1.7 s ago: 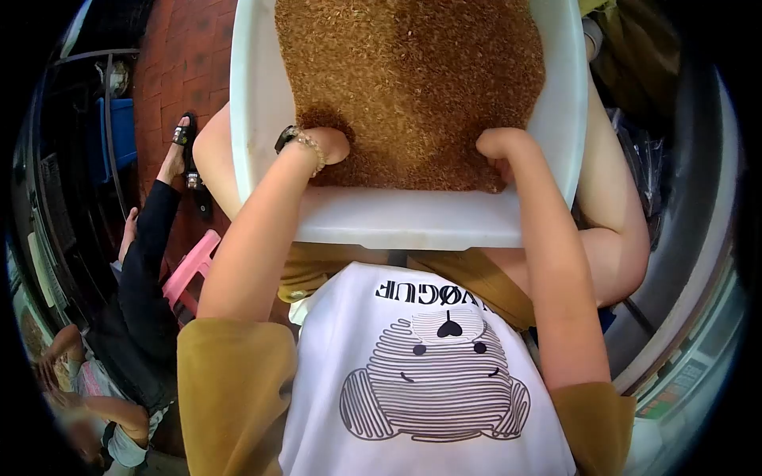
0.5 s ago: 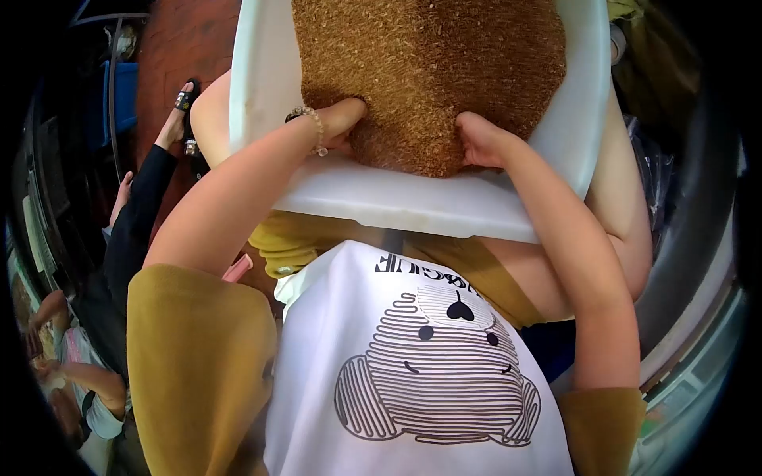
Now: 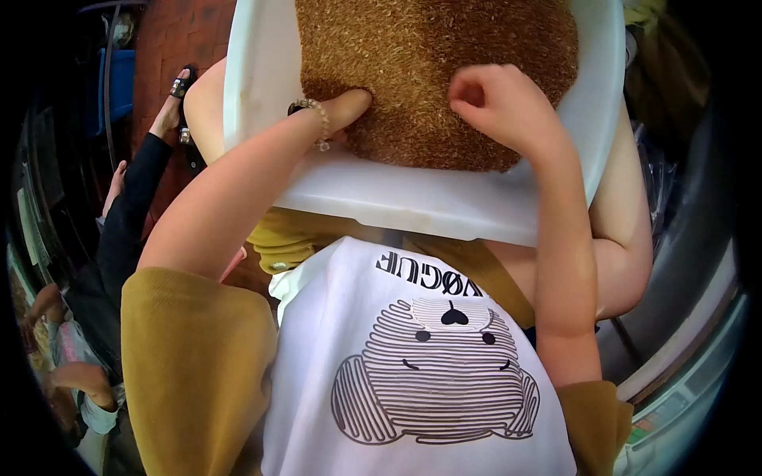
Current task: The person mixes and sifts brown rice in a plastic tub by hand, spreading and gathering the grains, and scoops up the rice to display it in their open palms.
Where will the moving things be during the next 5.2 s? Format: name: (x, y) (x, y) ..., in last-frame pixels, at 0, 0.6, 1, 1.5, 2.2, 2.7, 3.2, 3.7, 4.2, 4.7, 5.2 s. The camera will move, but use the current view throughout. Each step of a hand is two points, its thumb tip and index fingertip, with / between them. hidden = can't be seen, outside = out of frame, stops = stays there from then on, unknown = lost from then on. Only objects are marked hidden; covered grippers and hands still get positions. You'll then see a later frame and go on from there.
left hand: (365, 102)/(370, 111) (371, 99)/(371, 108) (372, 98)/(370, 107) (375, 98)/(366, 105) (384, 97)/(369, 100) (382, 96)/(361, 103) (383, 99)/(355, 101) (372, 78)/(333, 64) (373, 98)/(361, 100) (367, 106)/(368, 114) (342, 125)/(329, 131)
right hand: (464, 103)/(457, 94) (413, 75)/(404, 62) (416, 71)/(409, 62) (414, 71)/(408, 61) (463, 40)/(466, 42) outside unknown

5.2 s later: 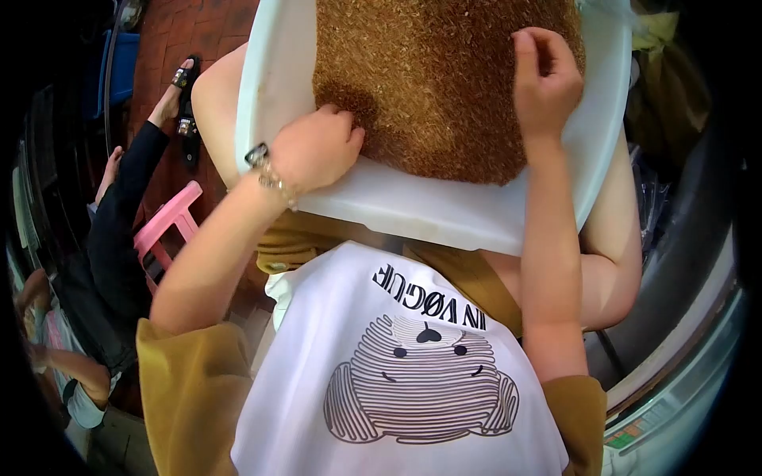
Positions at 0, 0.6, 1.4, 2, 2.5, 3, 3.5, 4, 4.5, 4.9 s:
brown rice: (438, 77) (449, 37) (529, 65) (521, 61) (451, 58) (457, 45) (469, 53) (460, 55) (460, 61) (467, 64)
left hand: (355, 130)/(340, 135) (355, 105)/(352, 109) outside outside outside outside outside outside outside outside
right hand: (517, 36)/(516, 36) (369, 94)/(378, 92) (664, 64)/outside unknown

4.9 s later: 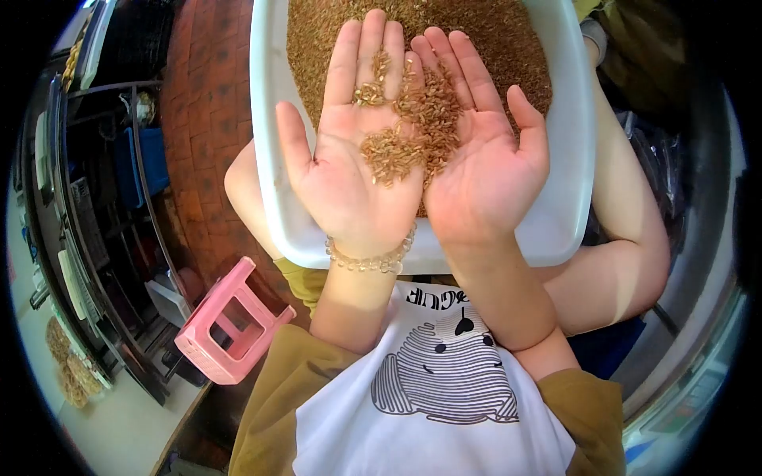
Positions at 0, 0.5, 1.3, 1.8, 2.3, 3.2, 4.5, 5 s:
brown rice: (414, 121) (419, 122) (419, 86) (428, 118) stops
left hand: (275, 100)/(367, 18) (256, 112)/(348, 7) (304, 83)/(347, 50) (340, 172)/(337, 175) (345, 193)/(342, 188) (352, 213)/(344, 204) (359, 218)/(348, 200) (356, 206)/(348, 201)
right hand: (519, 87)/(453, 37) (546, 94)/(466, 23) (546, 49)/outside (521, 132)/(526, 137) (503, 180)/(505, 198) (395, 149)/(395, 140) (385, 149)/(387, 142) (468, 109)/(475, 110)

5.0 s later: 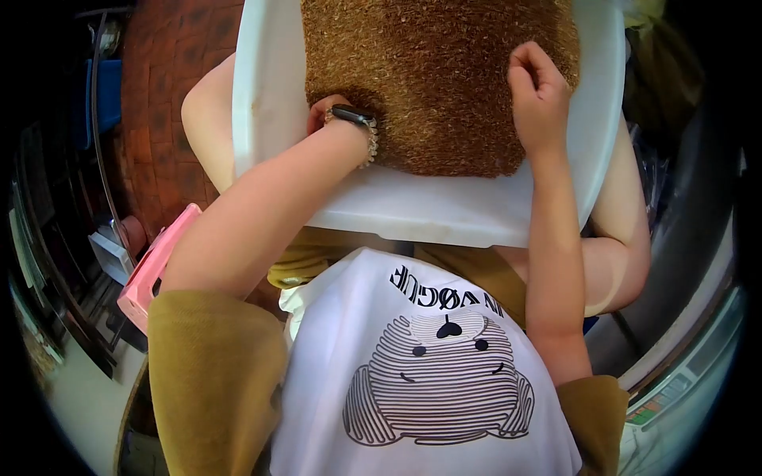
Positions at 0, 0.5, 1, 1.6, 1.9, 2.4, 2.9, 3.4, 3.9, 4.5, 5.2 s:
brown rice: (435, 74) (435, 74) (435, 74) (404, 45) outside outside (439, 31) (439, 31) (439, 31) (439, 31) (435, 39)
left hand: (335, 153)/(325, 145) (370, 103)/(358, 114) (367, 89)/(382, 122) outside/(444, 8) outside outside unknown
right hand: (511, 68)/(516, 72) (564, 66)/(558, 80) (563, 62)/(554, 76) (550, 61)/(543, 68) (544, 63)/(540, 70) (527, 67)/(529, 73) (525, 70)/(525, 72) (510, 84)/(516, 88) (508, 87)/(517, 94) (496, 124)/(493, 129) (454, 107)/(422, 111)

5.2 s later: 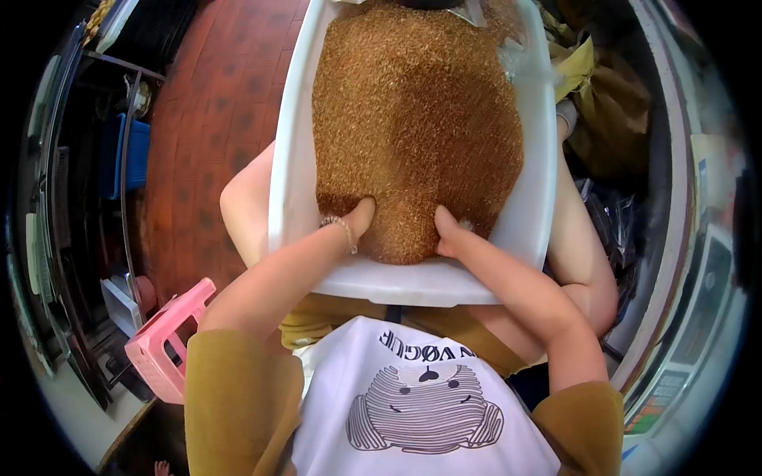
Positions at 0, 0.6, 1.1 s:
brown rice: (411, 149) (427, 122) (419, 122)
left hand: (384, 200)/(400, 208) (377, 93)/(407, 94) (327, 82)/(341, 67)
right hand: (427, 203)/(404, 207) (469, 99)/(442, 92) (513, 101)/(500, 92)

